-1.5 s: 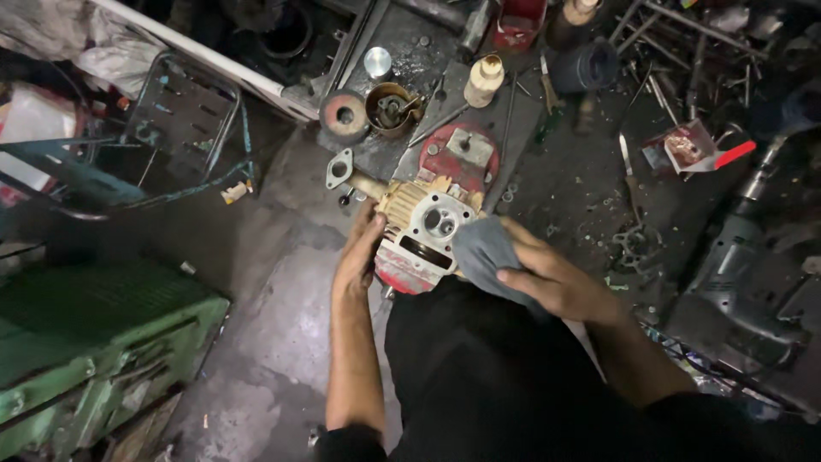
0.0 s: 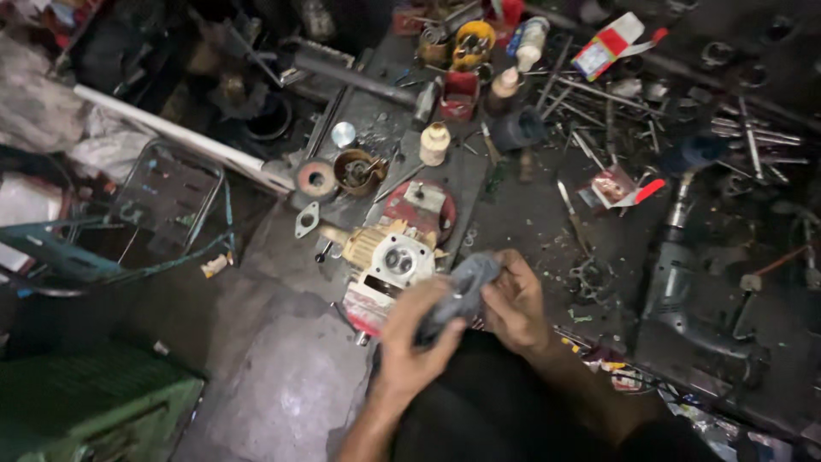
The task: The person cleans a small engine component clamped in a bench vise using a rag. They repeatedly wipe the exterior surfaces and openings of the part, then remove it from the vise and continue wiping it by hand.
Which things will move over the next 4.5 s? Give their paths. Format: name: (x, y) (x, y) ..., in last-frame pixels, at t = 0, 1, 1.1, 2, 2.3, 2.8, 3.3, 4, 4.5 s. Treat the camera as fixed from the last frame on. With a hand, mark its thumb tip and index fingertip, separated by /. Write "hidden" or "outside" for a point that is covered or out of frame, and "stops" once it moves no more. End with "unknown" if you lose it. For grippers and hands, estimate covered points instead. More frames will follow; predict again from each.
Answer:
grey rag: (462, 290) (545, 260) (540, 261) (538, 283) (543, 279) (567, 300) (529, 342) (522, 368) (464, 292)
small metal engine valve: hidden hidden hidden (545, 283) (554, 278) hidden hidden (434, 211) (434, 211)
left hand: (443, 321)/(430, 299) (548, 308)/(556, 312) (550, 317)/(561, 321) (552, 317)/(550, 314) (546, 311)/(563, 316) (478, 222)/(476, 211) (448, 221)/(448, 199) (485, 368)/(491, 340) (471, 342)/(487, 327)
right hand: (489, 288)/(494, 260) (561, 286)/(583, 270) (560, 286)/(582, 272) (539, 317)/(534, 298) (539, 312)/(542, 292) (627, 319)/(598, 283) (615, 369)/(588, 344) (558, 348)/(533, 322) (408, 326)/(403, 293)

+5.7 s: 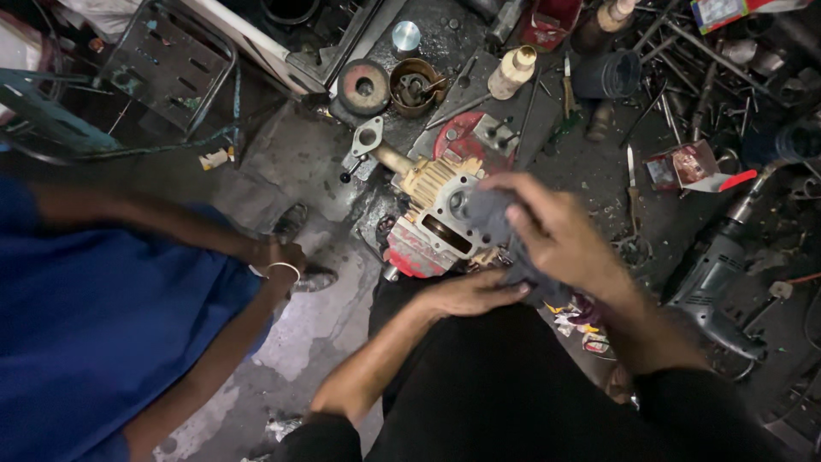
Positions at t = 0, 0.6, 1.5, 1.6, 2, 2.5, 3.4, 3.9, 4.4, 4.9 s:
grey rag: (507, 237) (489, 215) (511, 277) (504, 292) (552, 253) (618, 314) (468, 204) (498, 250) (471, 214) (492, 220)
left hand: (514, 297)/(522, 295) (523, 295)/(536, 286) (522, 295)/(538, 294) (524, 297)/(533, 298) (534, 308)/(509, 241) (550, 318)/(557, 283) (535, 292)/(542, 278) (520, 294)/(534, 272) (536, 299)/(547, 287) (542, 291)/(545, 284)
right hand: (488, 220)/(469, 193) (494, 231)/(476, 210) (512, 239)/(489, 208) (503, 237)/(490, 215) (580, 273)/(559, 248) (643, 338)/(641, 292) (491, 222)/(483, 207) (492, 215)/(470, 196) (489, 237)/(476, 213) (503, 233)/(479, 218)

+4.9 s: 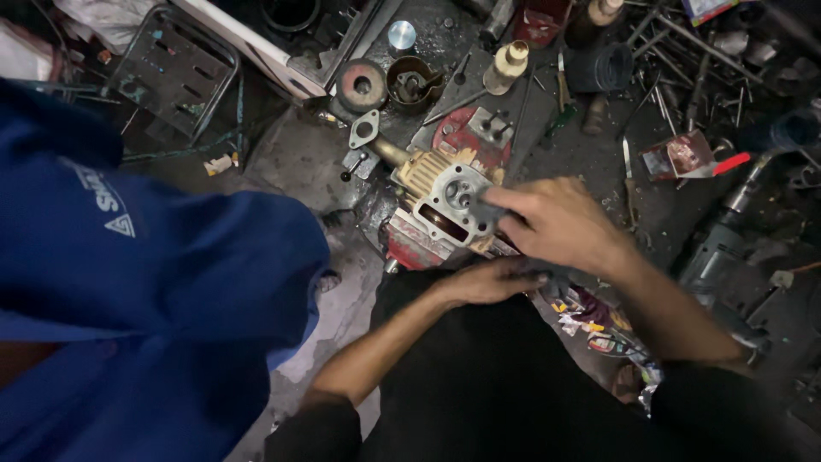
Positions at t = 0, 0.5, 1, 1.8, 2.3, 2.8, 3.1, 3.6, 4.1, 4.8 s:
grey rag: (488, 212) (474, 193) (477, 208) (521, 241) (466, 198) (474, 193) (475, 193) (484, 199) (515, 212) (562, 212)
left hand: (539, 282)/(543, 276) (535, 277)/(538, 270) (540, 275)/(545, 266) (532, 273)/(532, 265) (539, 286)/(546, 273) (536, 296)/(549, 287) (531, 292)/(539, 283) (534, 291)/(544, 274) (543, 256)/(551, 262) (530, 201)/(529, 191)
right hand: (497, 223)/(473, 209) (502, 224)/(479, 193) (502, 226)/(480, 203) (473, 213)/(461, 191) (486, 233)/(476, 211) (511, 231)/(484, 200) (513, 236)/(480, 203) (507, 227)/(494, 186) (510, 196)/(490, 165) (591, 205)/(593, 172)

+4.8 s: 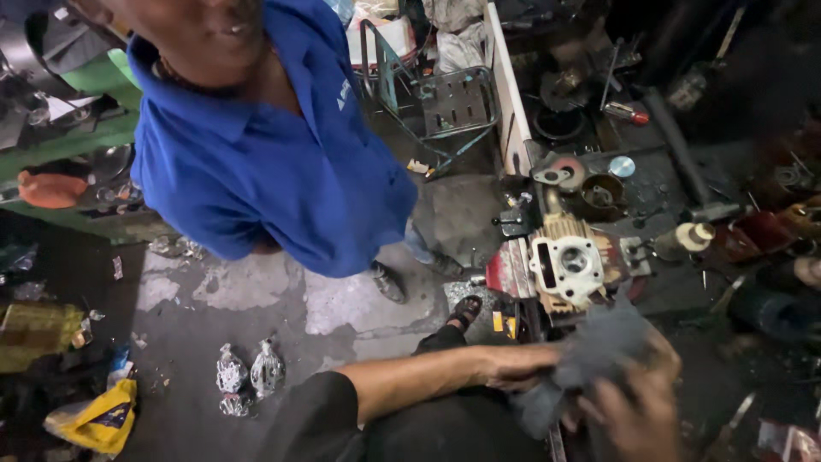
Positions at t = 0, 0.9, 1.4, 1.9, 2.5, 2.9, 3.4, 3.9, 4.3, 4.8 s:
grey rag: (593, 359) (599, 455) (469, 361) (545, 393) (689, 391) (653, 347) stops
finned engine cylinder head: (568, 263) (568, 263) (568, 263) (568, 263) (568, 263) (530, 299) (555, 311) (588, 422) (624, 405) (606, 384)
metal vise handle: (476, 278) (476, 278) (476, 278) (476, 278) (476, 278) (451, 308) (495, 308) (459, 288) (436, 275) (436, 275)
left hand: (574, 351)/(579, 352) (506, 379)/(524, 381) (469, 331)/(483, 320) (469, 343)/(466, 354) (436, 293)/(454, 287) (453, 301)/(453, 309) (456, 337)/(481, 344) (465, 292)/(475, 289) (551, 360)/(565, 370) (545, 402)/(543, 405)
right hand: (621, 391)/(641, 366) (608, 439)/(648, 417) (447, 404)/(505, 356) (547, 371)/(576, 329) (615, 382)/(668, 373) (540, 375)/(528, 354) (558, 392)/(537, 367) outside/(597, 453) (698, 407)/(678, 401) (676, 358)/(693, 358)

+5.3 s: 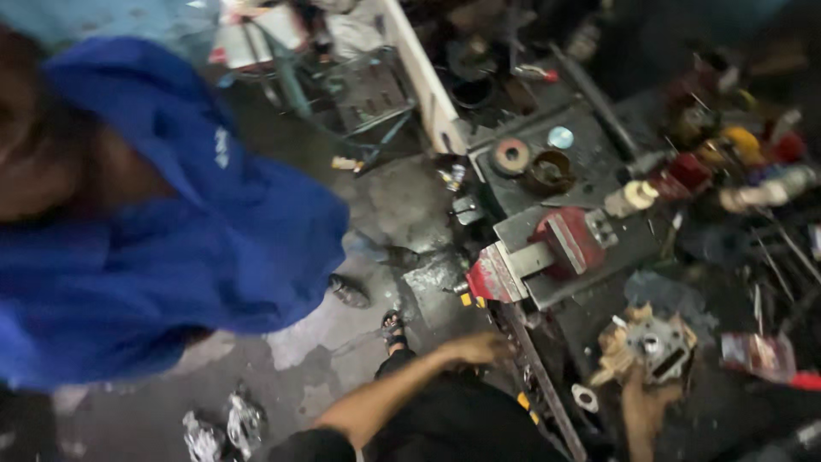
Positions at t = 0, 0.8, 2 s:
finned engine cylinder head: (645, 349) (626, 337) (649, 326)
left hand: (513, 356)/(518, 355) (417, 261)/(422, 267) (421, 197)/(411, 194)
right hand: (636, 352)/(681, 367) (615, 356)/(642, 383) (607, 368)/(583, 372)

